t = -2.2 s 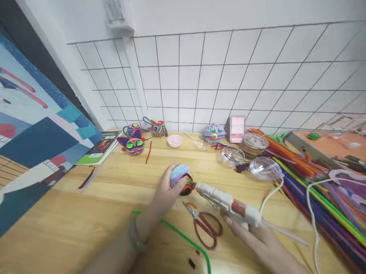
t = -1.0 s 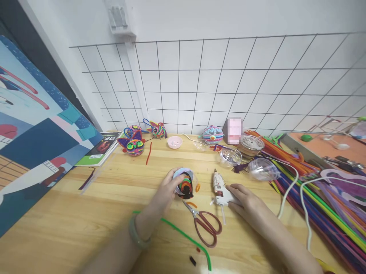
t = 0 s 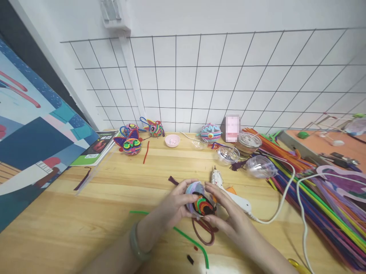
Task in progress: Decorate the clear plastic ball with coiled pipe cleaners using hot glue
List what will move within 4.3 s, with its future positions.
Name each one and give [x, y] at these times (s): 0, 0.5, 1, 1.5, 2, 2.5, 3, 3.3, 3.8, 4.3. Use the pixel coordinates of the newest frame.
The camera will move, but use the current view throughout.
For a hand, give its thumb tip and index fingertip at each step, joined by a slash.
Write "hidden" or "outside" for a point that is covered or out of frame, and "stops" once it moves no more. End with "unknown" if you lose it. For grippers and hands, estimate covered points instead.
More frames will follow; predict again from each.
plastic ball covered with coiled pipe cleaners: [200, 200] [200, 201] [199, 202] [187, 186] [174, 172] [186, 185] stops
red-handled scissors: [202, 230] [202, 230] [202, 230] [202, 230] [192, 224] [214, 213] [210, 214] [211, 214] [214, 215] [213, 216]
left hand: [199, 197]/[199, 184] [200, 201]/[199, 185] [201, 202]/[200, 186] [188, 183]/[186, 170] [175, 169]/[171, 160] [191, 183]/[184, 170] [190, 184]/[183, 169] [190, 184]/[183, 169] [188, 177]/[186, 170] [185, 173]/[186, 170]
right hand: [207, 213]/[204, 188] [208, 215]/[205, 188] [207, 216]/[206, 190] [215, 205]/[218, 187] [199, 224]/[193, 217] [211, 214]/[202, 204] [210, 214]/[199, 204] stops

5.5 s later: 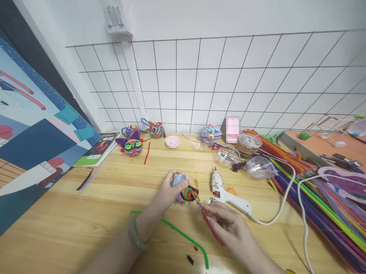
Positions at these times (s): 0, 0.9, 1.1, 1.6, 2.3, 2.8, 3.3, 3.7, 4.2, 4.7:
red-handled scissors: [207, 216] [210, 214] [211, 213] [213, 212] stops
left hand: [189, 181]/[182, 176] [187, 175]/[185, 176] [191, 181]/[186, 173] [192, 190]/[187, 172] stops
right hand: [205, 215]/[196, 208] [205, 211]/[198, 208] [210, 210]/[201, 206] [211, 211]/[201, 206] [212, 210]/[202, 205] [211, 209]/[203, 205] [212, 207]/[204, 205] [212, 206]/[204, 208] [213, 205]/[204, 208] [214, 203]/[206, 203]

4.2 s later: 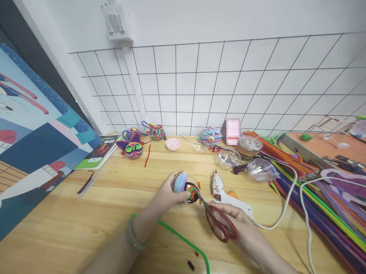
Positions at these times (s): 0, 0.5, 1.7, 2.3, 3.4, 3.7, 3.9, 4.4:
plastic ball covered with coiled pipe cleaners: [185, 188] [186, 189] [176, 181] [186, 206] [186, 190] [185, 188] [184, 187] [188, 195]
red-handled scissors: [214, 215] [215, 215] [195, 224] [195, 234] stops
left hand: [192, 193]/[183, 172] [192, 193]/[183, 173] [172, 171]/[177, 170] [185, 191]/[193, 186] [181, 183]/[188, 176] [181, 180]/[186, 174] [180, 180]/[188, 176] [187, 199]/[191, 176]
right hand: [213, 209]/[205, 212] [214, 207]/[207, 207] [200, 235]/[196, 239] [201, 233]/[206, 197] [251, 194]/[248, 195] [271, 185]/[274, 182] [271, 189]/[273, 189] [255, 197]/[248, 195]

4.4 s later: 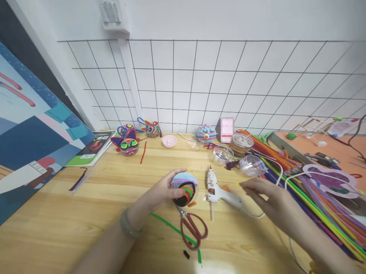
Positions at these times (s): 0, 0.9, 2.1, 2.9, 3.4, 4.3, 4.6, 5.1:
short yellow pipe cleaner piece: [242, 183] [191, 190] [193, 187] [190, 182] [192, 184] [191, 183] stops
left hand: [184, 193]/[187, 171] [189, 190]/[191, 176] [190, 187]/[186, 171] [186, 183]/[182, 169] [188, 184]/[184, 170] [187, 184]/[185, 170] stops
right hand: [246, 189]/[240, 188] [201, 197]/[191, 194] [200, 191]/[200, 197] [199, 192]/[189, 187] [198, 189]/[193, 188] [197, 188]/[193, 188] [199, 190]/[193, 188] [201, 193]/[187, 184]

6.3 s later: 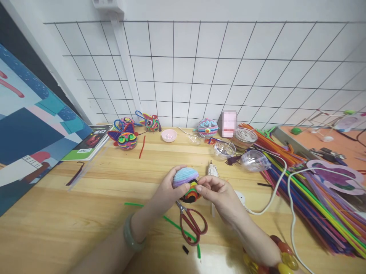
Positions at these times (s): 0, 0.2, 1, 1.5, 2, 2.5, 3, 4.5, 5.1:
plastic ball covered with coiled pipe cleaners: [187, 185] [188, 186] [188, 185] [184, 181] [185, 182] [186, 182] [186, 182] [173, 171] [172, 171]
short yellow pipe cleaner piece: [194, 183] [195, 183] [194, 182] [190, 175] [191, 178] [191, 179] [191, 179] hidden hidden
left hand: [190, 184]/[187, 168] [190, 184]/[188, 168] [189, 182]/[188, 168] [186, 176]/[188, 168] [189, 179]/[186, 167] [188, 181]/[187, 166] [187, 181]/[185, 166] [173, 166]/[177, 161] [173, 165]/[174, 160]
right hand: [196, 187]/[198, 185] [197, 186]/[199, 183] [200, 183]/[197, 181] [201, 190]/[190, 178] [198, 194]/[192, 181] [201, 193]/[193, 183] [202, 193]/[192, 182] [220, 168]/[217, 166] [223, 177]/[221, 172]

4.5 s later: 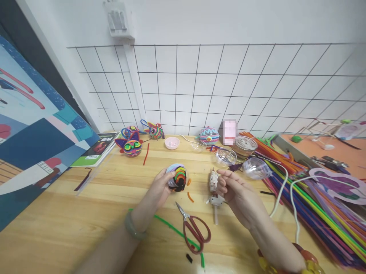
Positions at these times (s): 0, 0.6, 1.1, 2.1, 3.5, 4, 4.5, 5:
plastic ball covered with coiled pipe cleaners: [177, 177] [175, 177] [178, 179] [178, 179] [199, 199] [188, 186] [180, 180] [180, 177]
white hot glue gun: [216, 192] [216, 192] [216, 192] [216, 192] [216, 192] [216, 192] [222, 194] [234, 185]
short yellow pipe cleaner piece: hidden hidden hidden hidden [209, 199] [236, 185] [240, 188] hidden
left hand: [177, 172]/[180, 167] [176, 171]/[178, 167] [179, 173]/[180, 168] [177, 173]/[180, 168] [201, 202]/[198, 183] [188, 179]/[188, 174] [177, 172]/[180, 170] [186, 184]/[180, 167]
right hand: [221, 174]/[218, 173] [224, 183]/[222, 179] [218, 195]/[214, 188] [210, 214]/[206, 213] [216, 206]/[208, 197] [242, 186]/[234, 185] [233, 203]/[224, 189] [227, 193]/[224, 183]

